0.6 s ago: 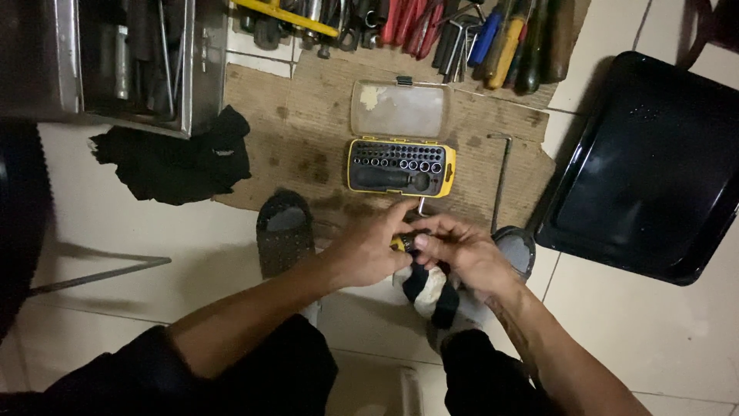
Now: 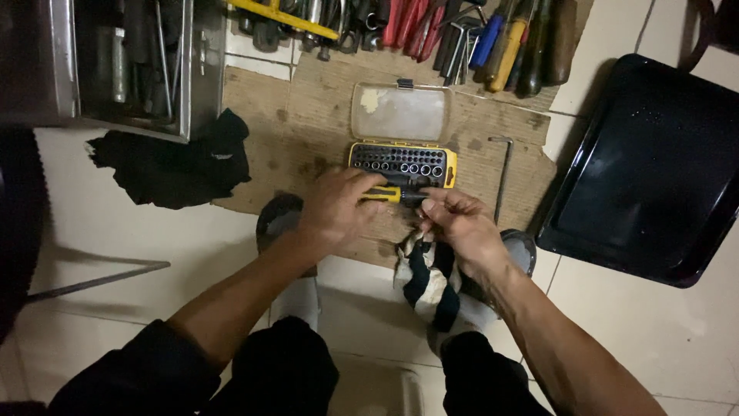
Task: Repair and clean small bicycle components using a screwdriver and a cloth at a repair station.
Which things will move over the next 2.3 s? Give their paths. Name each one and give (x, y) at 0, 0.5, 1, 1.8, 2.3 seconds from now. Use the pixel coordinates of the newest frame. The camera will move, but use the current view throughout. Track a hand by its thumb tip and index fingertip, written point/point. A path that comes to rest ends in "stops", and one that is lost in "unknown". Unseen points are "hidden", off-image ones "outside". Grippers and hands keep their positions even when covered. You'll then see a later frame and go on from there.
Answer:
left hand: (384, 208)/(385, 182) (381, 196)/(382, 172) (375, 184)/(371, 180) (359, 122)/(342, 121) (356, 133)/(348, 121)
right hand: (424, 201)/(419, 196) (423, 192)/(421, 187) (421, 194)/(422, 185) (445, 192)/(463, 189) (436, 192)/(441, 186)

